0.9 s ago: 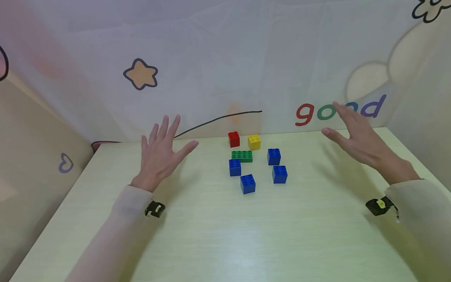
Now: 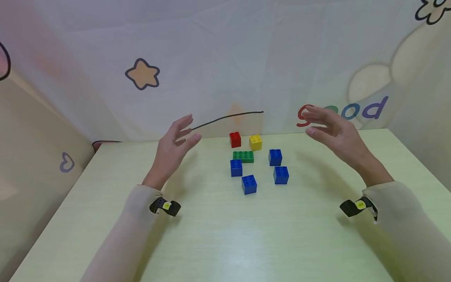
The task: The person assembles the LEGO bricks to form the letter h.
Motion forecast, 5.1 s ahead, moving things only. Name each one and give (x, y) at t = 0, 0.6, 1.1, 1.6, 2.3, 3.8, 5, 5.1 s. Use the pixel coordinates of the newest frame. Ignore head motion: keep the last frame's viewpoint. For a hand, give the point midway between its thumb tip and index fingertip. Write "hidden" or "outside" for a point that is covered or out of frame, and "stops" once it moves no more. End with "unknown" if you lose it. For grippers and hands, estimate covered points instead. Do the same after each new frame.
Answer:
blue square LEGO brick: (249, 185) (249, 185) (249, 185) (249, 185) (249, 185) (249, 184) (247, 166) (247, 165)
left hand: (200, 126) (210, 127) (218, 134) (228, 147) (234, 158) (234, 163) stops
right hand: (303, 121) (285, 129) (274, 138) (263, 151) (256, 166) (253, 177) (252, 162) (251, 160)

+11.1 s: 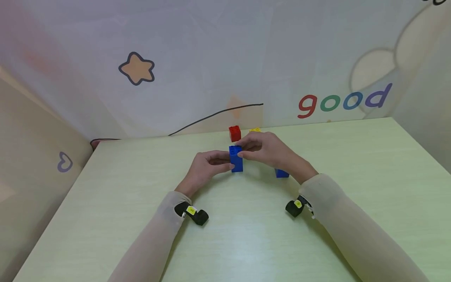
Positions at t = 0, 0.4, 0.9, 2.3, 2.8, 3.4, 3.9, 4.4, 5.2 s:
blue square LEGO brick: (237, 167) (237, 166) (237, 166) (229, 166) (227, 166) stops
blue square LEGO brick: (235, 154) (235, 155) (236, 155) (229, 154) (226, 153) stops
left hand: (235, 159) (235, 159) (234, 159) (228, 160) (226, 159) (223, 158) (222, 158) (223, 158) (216, 142)
right hand: (240, 150) (240, 150) (240, 150) (251, 145) (267, 147) (278, 152) (282, 155) (284, 158) (284, 162)

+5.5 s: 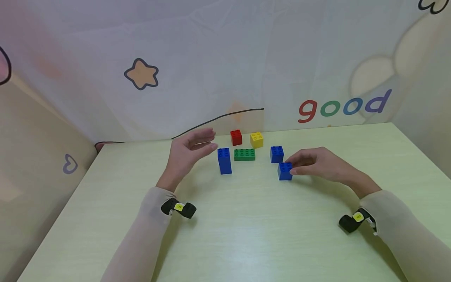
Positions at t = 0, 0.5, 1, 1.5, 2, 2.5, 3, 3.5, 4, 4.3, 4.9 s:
left hand: (218, 138) (242, 137) (264, 135) (270, 136) (272, 141) (273, 147) (273, 149) (274, 149) (275, 148) (275, 145) (276, 144)

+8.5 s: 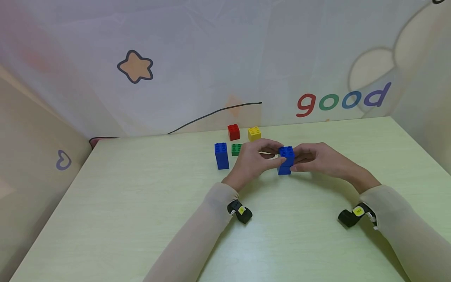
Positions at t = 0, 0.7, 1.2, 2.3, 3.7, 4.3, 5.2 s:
blue square LEGO brick: (284, 170) (284, 169) (284, 169) (285, 170) (284, 169) (281, 165) (277, 163)
left hand: (282, 152) (282, 152) (283, 152) (283, 152) (280, 150) (260, 142) (223, 137)

